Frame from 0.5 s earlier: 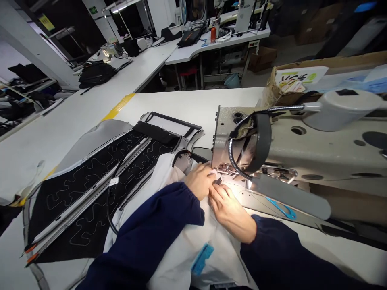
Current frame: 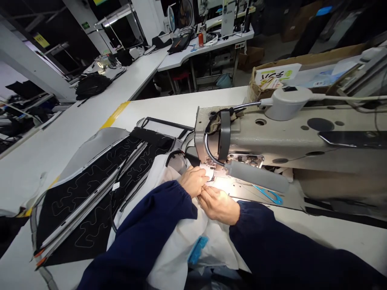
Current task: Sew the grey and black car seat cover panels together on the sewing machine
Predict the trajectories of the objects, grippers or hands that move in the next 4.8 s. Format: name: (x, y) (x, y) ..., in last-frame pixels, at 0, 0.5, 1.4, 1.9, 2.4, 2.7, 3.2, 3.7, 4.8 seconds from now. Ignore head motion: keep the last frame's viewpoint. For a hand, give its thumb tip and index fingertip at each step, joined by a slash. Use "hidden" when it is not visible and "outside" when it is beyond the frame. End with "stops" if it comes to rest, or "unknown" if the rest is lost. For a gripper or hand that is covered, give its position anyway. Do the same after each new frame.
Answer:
grey and black car seat cover: (127, 185) (129, 182) (124, 183) (79, 203) (115, 204) (124, 193) (130, 170) (129, 174) (133, 172)
left hand: (205, 183)/(208, 181) (206, 174)/(205, 179) (200, 180)/(204, 173) (143, 202)/(151, 160) (157, 241)/(150, 208) (155, 231)/(162, 198) (197, 179)/(196, 173) (197, 177)/(196, 180) (196, 167)/(201, 167)
right hand: (200, 200)/(198, 195) (204, 194)/(199, 187) (213, 195)/(203, 189) unknown

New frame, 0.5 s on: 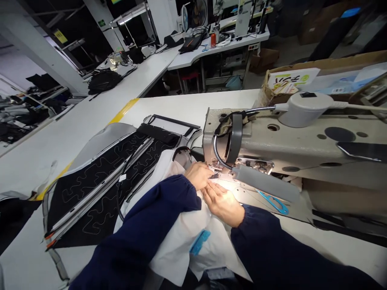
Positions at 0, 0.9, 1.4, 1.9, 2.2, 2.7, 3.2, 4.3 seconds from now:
grey and black car seat cover: (133, 177) (129, 177) (87, 194) (120, 198) (129, 187) (135, 166) (134, 169) (138, 168)
left hand: (210, 176)/(209, 180) (203, 182)/(208, 174) (148, 199)/(157, 157) (157, 238)/(152, 205) (156, 228)/(165, 196) (200, 180)/(200, 174) (201, 178)/(199, 180) (200, 168)/(205, 168)
right hand: (207, 196)/(201, 189) (215, 197)/(206, 191) unknown

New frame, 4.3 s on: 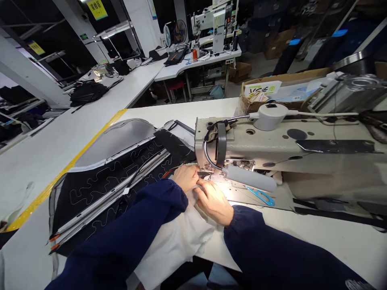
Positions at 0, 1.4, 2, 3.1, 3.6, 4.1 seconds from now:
grey and black car seat cover: (133, 179) (135, 181) (136, 181) (136, 177) (125, 169) (122, 181)
left hand: (194, 173)/(199, 172) (204, 187)/(204, 186) (210, 187)/(208, 189) (207, 181)/(207, 181) (173, 158)/(175, 155) (150, 171)/(147, 170)
right hand: (201, 195)/(196, 192) (217, 195)/(211, 198) (206, 200)/(204, 197) (204, 199)/(203, 199) (216, 202)/(203, 195) (162, 180)/(148, 162)

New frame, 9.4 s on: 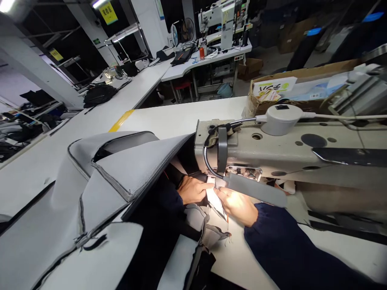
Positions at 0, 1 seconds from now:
right hand: (221, 194)/(214, 191) (213, 206)/(214, 211)

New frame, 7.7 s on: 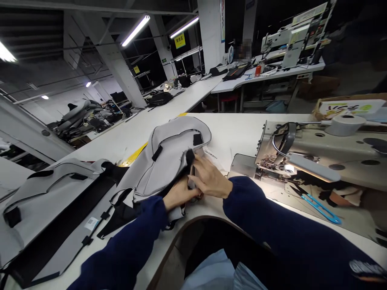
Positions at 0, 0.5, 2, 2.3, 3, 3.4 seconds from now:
grey and black car seat cover: (171, 161) (176, 158) (193, 175) (185, 173) (177, 160) (183, 163)
left hand: (200, 187)/(198, 175) (192, 164)/(195, 166) (173, 248)/(185, 226) (174, 236)/(182, 215) (178, 170)/(176, 173) (176, 167)/(179, 171)
right hand: (191, 174)/(187, 160) (203, 163)/(198, 148) unknown

